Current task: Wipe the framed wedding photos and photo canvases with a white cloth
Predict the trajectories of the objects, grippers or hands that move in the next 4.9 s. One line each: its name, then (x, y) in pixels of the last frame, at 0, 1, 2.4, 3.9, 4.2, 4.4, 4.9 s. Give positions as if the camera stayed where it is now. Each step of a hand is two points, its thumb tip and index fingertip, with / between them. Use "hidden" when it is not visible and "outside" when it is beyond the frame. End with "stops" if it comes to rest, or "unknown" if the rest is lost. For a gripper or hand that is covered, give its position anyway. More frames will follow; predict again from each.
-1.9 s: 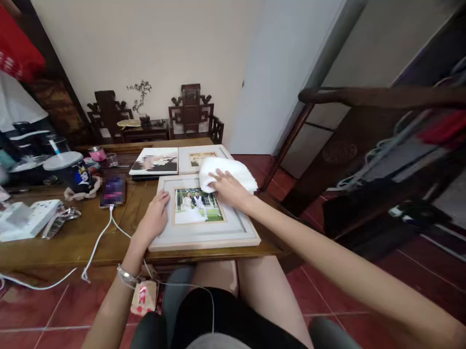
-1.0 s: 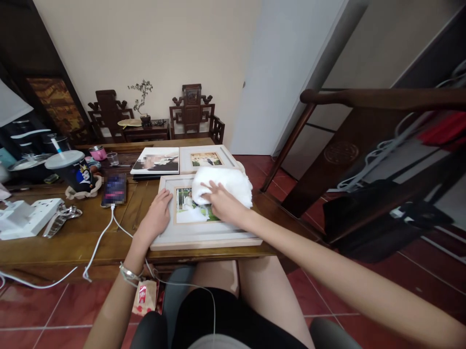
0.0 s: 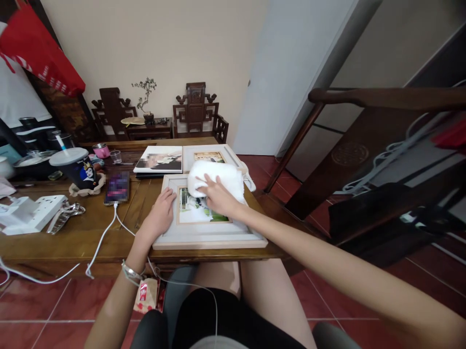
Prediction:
white cloth: (216, 180) (201, 176) (278, 215) (197, 211) (223, 216) (235, 195) (186, 175)
left hand: (170, 203)/(178, 195) (176, 197)/(173, 184) (170, 203)/(178, 196) (170, 191)/(173, 180) (181, 201)/(180, 192) (180, 205)/(182, 195) (178, 205)/(187, 200)
right hand: (213, 198)/(195, 192) (193, 193)/(178, 190) (281, 239)/(261, 248) (185, 237)/(181, 242) (223, 243)/(213, 253) (232, 214)/(215, 215) (181, 191)/(174, 194)

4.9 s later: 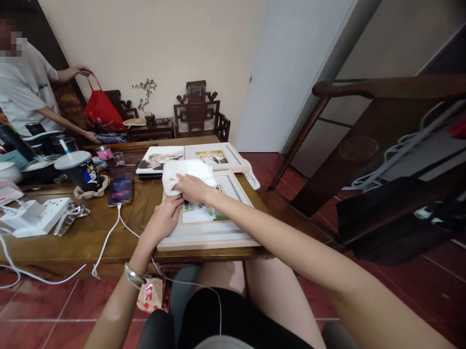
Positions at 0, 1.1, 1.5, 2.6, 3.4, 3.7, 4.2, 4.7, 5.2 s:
white cloth: (188, 174) (253, 205) (246, 174) (232, 188) (223, 176) (229, 213) (213, 178) (216, 220) (199, 175)
left hand: (181, 205)/(189, 200) (171, 206)/(181, 193) (169, 208)/(180, 193) (170, 205)/(179, 193) (175, 202)/(181, 194) (175, 203)/(180, 193) (176, 203)/(182, 194) (175, 203)/(181, 193) (177, 195)/(172, 179)
right hand: (183, 191)/(176, 194) (274, 221)/(246, 228) (245, 192)/(228, 192) (232, 208)/(214, 209) (221, 196)/(203, 191) (238, 235)/(215, 244) (213, 197)/(194, 194) (229, 245)/(202, 253) (191, 195)/(178, 191)

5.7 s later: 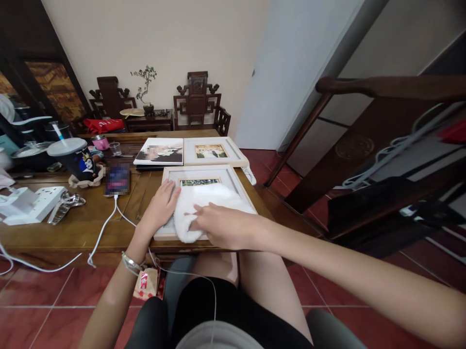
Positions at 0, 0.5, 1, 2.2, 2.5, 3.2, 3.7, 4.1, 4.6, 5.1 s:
white cloth: (206, 205) (209, 207) (275, 207) (239, 163) (258, 186) (234, 166) (248, 213) (228, 168) (242, 207) (220, 168)
left hand: (178, 189)/(177, 182) (173, 195)/(177, 186) (174, 195)/(178, 187) (168, 199)/(177, 185) stops
right hand: (210, 229)/(195, 235) (216, 232)/(197, 240) (277, 236)/(254, 238) (236, 177)/(223, 180) (261, 206)/(245, 214) (228, 182)/(216, 180) (250, 239)/(232, 243) (223, 188)/(207, 181) (242, 234)/(221, 236) (218, 187)/(199, 181)

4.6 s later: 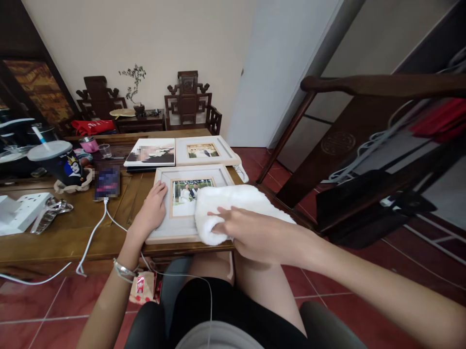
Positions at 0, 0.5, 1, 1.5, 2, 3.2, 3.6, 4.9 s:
white cloth: (234, 207) (212, 168) (214, 211) (205, 166) (210, 209) (205, 206) (233, 205) (212, 165)
right hand: (235, 234)/(215, 236) (211, 187)/(192, 182) (226, 234)/(199, 239) (203, 186)/(184, 181) (216, 231)/(193, 238) (204, 233)/(189, 243) (241, 232)/(226, 243) (203, 179)/(197, 181)

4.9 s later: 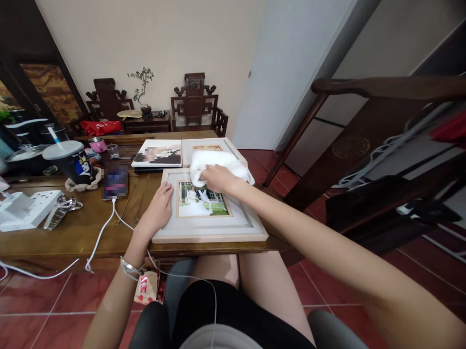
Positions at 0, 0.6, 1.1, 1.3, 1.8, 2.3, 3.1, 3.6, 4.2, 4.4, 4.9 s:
white cloth: (219, 167) (273, 210) (230, 170) (200, 169) (192, 184) (213, 215) (210, 213) (200, 167) (218, 217) (210, 194) (217, 184)
left hand: (170, 197)/(176, 189) (167, 198)/(175, 187) (174, 190)/(173, 178) (176, 191)/(173, 176) (169, 187)/(167, 171) (175, 188)/(172, 180) (177, 191)/(174, 182) (167, 199)/(177, 190) stops
right hand: (210, 180)/(203, 182) (279, 231)/(259, 243) (215, 184)/(205, 183) (187, 185)/(179, 183) (183, 201)/(173, 204) (224, 236)/(203, 245) (221, 232)/(200, 243) (195, 181)/(183, 182) (230, 238)/(207, 249) (210, 214)/(192, 216) (214, 200)/(198, 201)

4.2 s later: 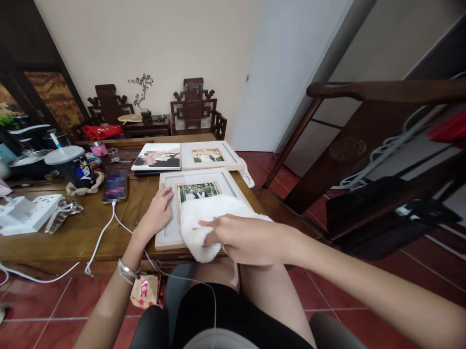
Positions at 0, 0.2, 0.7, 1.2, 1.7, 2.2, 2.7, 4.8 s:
white cloth: (216, 219) (208, 196) (215, 187) (221, 212) (219, 177) (220, 200) (249, 195) (249, 221)
framed wedding photo of couple on grass: (205, 207) (205, 208) (205, 208) (203, 207) (204, 208) (204, 207) (204, 208) (222, 131)
right hand: (227, 240)/(204, 251) (208, 217)/(190, 218) (212, 203)/(197, 204) (229, 236)/(204, 239) (217, 194)/(200, 192) (256, 220)/(220, 220) (259, 215)/(236, 220) (269, 121)/(248, 128)

